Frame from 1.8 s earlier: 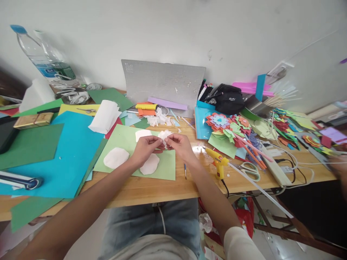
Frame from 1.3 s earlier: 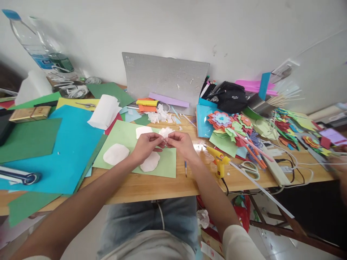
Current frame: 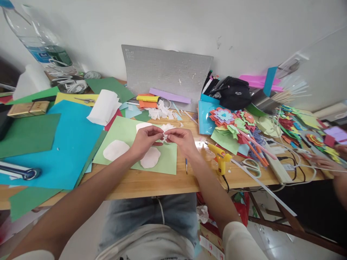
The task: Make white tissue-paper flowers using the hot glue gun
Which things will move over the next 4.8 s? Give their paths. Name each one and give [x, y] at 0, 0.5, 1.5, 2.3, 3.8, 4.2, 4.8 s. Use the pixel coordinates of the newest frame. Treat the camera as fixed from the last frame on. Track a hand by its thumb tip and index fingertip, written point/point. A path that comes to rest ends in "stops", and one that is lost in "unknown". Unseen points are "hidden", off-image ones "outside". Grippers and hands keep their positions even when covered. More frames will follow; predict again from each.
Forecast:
small white tissue petal: [165, 136] [165, 135] [190, 124] [187, 127] hidden hidden hidden
small white tissue petal: hidden hidden hidden [151, 112] [162, 136] stops
left hand: [165, 134]/[164, 134] [165, 133]/[162, 131] [152, 116]/[150, 111] [149, 114]/[149, 114] [164, 136]/[161, 134] [163, 135]/[160, 133] [164, 136]/[160, 131]
right hand: [166, 136]/[165, 133] [169, 135]/[166, 134] [192, 123]/[189, 125] [195, 124]/[190, 126] [164, 134]/[164, 133] [166, 137]/[162, 136] [166, 135]/[162, 136]

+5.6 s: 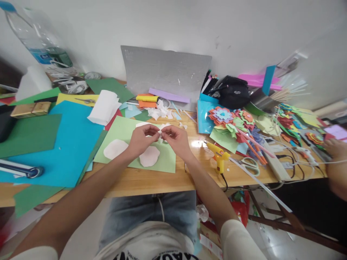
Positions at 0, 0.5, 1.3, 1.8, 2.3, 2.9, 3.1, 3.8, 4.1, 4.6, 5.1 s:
small white tissue petal: [160, 133] [159, 132] [160, 133] [184, 123] [183, 128] [184, 127] [184, 127] hidden hidden hidden hidden
small white tissue petal: hidden hidden hidden hidden hidden hidden hidden hidden hidden [142, 111] [151, 110]
left hand: [161, 135]/[159, 132] [161, 133]/[158, 130] [163, 134]/[158, 131] [161, 132]/[158, 129] [153, 119]/[155, 118] [153, 115]/[153, 116] [151, 114]/[151, 114] [141, 111]/[140, 114] [146, 116]/[143, 114] [144, 115]/[142, 108] [150, 111]/[146, 110]
right hand: [162, 134]/[161, 133] [161, 135]/[160, 131] [163, 133]/[162, 133] [184, 122]/[183, 123] [187, 127]/[184, 130] [191, 123]/[188, 125] [191, 122]/[189, 124] [188, 123]/[185, 126] stops

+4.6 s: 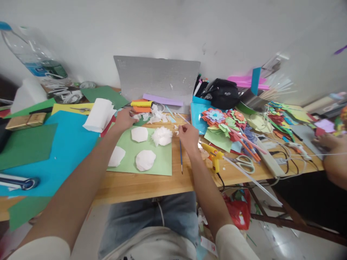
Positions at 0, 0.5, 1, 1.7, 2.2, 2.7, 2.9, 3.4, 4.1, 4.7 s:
small white tissue petal: [137, 116] [145, 115] [164, 129] [164, 133] stops
left hand: [139, 121]/[137, 114] [144, 116]/[140, 115] [169, 129]/[166, 130] [165, 132]/[161, 128] [167, 133]/[164, 133] [152, 123]/[151, 124] [141, 118]/[142, 119] [155, 123]/[156, 117] [166, 130]/[163, 130] [163, 133]/[164, 132]
right hand: [181, 126]/[179, 129] [180, 125]/[178, 128] [169, 128]/[167, 128] [167, 130]/[167, 132] [166, 131]/[165, 132] [171, 127]/[172, 129] [173, 127]/[173, 128] [172, 127]/[172, 128] [168, 132]/[168, 131] [169, 132]/[168, 130]

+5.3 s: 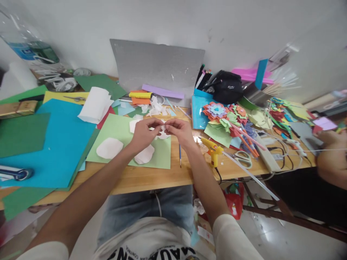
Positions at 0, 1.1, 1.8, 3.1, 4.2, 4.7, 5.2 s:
small white tissue petal: [163, 128] [163, 126] [163, 125] [181, 124] [179, 124] [179, 124] hidden
left hand: [161, 127]/[164, 126] [161, 126]/[160, 123] [164, 125]/[161, 121] [136, 112]/[137, 109] [137, 113]/[138, 113] [135, 112]/[137, 113] [130, 107]/[133, 107]
right hand: [165, 126]/[166, 125] [165, 126]/[163, 127] [165, 126]/[164, 124] [185, 124]/[182, 125] [188, 120]/[185, 125] [187, 121]/[184, 126] [185, 121]/[182, 126]

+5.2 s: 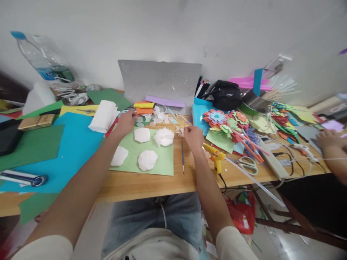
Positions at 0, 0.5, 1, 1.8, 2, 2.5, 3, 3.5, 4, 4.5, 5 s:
small white tissue petal: hidden [154, 113] [166, 131] [163, 131] [163, 133] [163, 132] [164, 133] [164, 133] [162, 131] [185, 123] [186, 131]
left hand: [135, 117]/[137, 116] [151, 117]/[152, 117] [167, 130]/[164, 129] [163, 131]/[162, 131] [162, 132]/[161, 130] [162, 135]/[162, 130] [163, 136]/[163, 132] [165, 138]/[165, 130] [163, 135]/[163, 129] [152, 127]/[153, 125] [140, 123]/[139, 126]
right hand: [187, 128]/[185, 133] [182, 124]/[180, 122] [167, 132]/[167, 132] [167, 136]/[161, 136] [168, 135]/[163, 133] [164, 134]/[165, 136] [164, 135]/[164, 138] [168, 134]/[163, 136] [165, 135]/[164, 135] [184, 124]/[182, 126] [190, 132]/[187, 132]

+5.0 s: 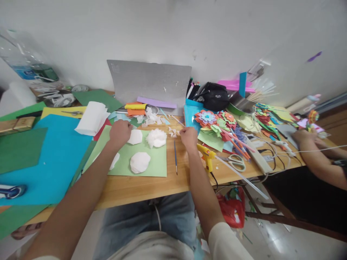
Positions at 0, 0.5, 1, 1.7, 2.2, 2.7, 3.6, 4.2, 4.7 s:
small white tissue petal: hidden hidden hidden [127, 110] [131, 109] [129, 110] [156, 135] [153, 138] [153, 137]
left hand: [132, 126]/[131, 128] [128, 122]/[130, 123] [126, 121]/[125, 121] [125, 109]/[124, 110] [135, 109]/[130, 110] [127, 109]/[126, 110] [156, 136]/[153, 130] [154, 137]/[151, 134] [153, 136]/[152, 136]
right hand: [182, 133]/[179, 134] [183, 129]/[181, 132] [179, 127]/[178, 129] [177, 126]/[175, 130] [176, 127]/[174, 130] [176, 125]/[173, 129] [157, 135]/[157, 135] [154, 137]/[156, 138] [155, 138]/[154, 137]

